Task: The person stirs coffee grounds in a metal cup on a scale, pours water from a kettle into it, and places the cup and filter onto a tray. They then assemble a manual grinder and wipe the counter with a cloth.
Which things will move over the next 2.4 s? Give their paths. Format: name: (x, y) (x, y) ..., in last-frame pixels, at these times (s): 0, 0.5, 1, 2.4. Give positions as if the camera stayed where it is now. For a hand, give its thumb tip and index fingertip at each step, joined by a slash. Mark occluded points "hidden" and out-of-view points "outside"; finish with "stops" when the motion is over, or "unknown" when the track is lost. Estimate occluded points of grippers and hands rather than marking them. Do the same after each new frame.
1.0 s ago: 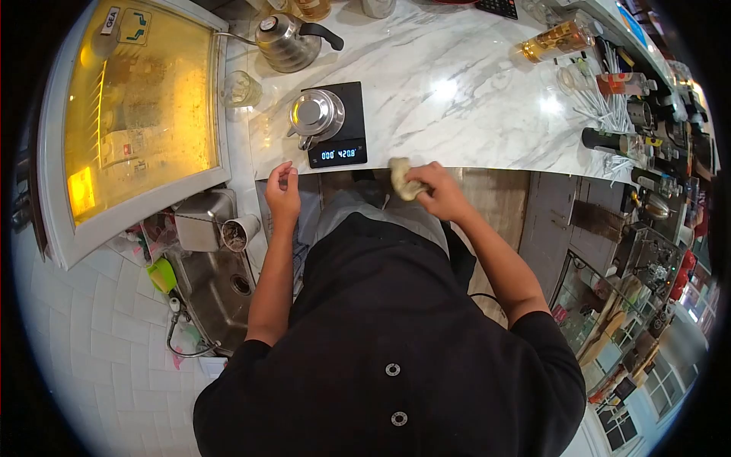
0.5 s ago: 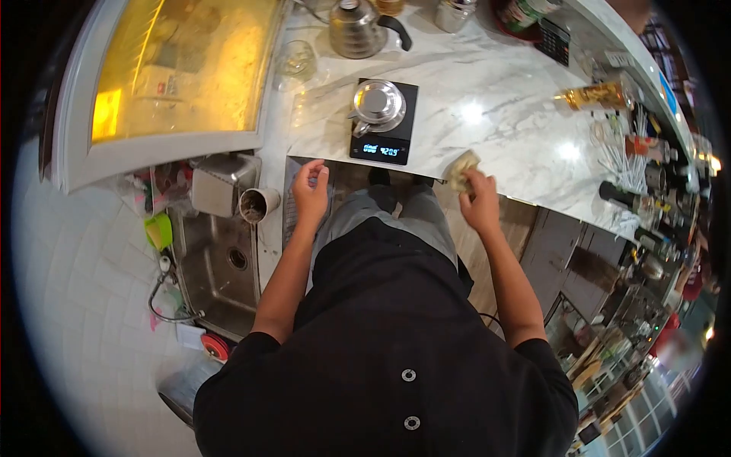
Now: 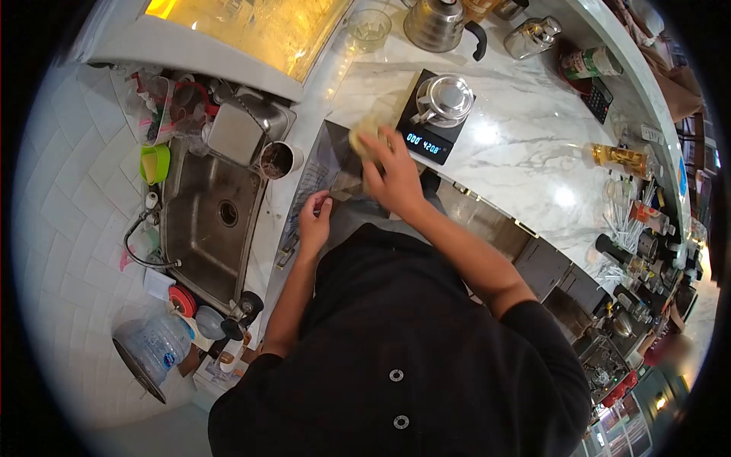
yellowish wiping cloth: (364, 138) (373, 89) (348, 104) (354, 182)
left hand: (328, 201)/(327, 194) (310, 206)/(308, 198) (307, 207)/(306, 198) (314, 227)/(311, 220)
right hand: (368, 165)/(366, 134) (359, 96)/(378, 81) (341, 115)/(349, 92) (356, 187)/(346, 163)

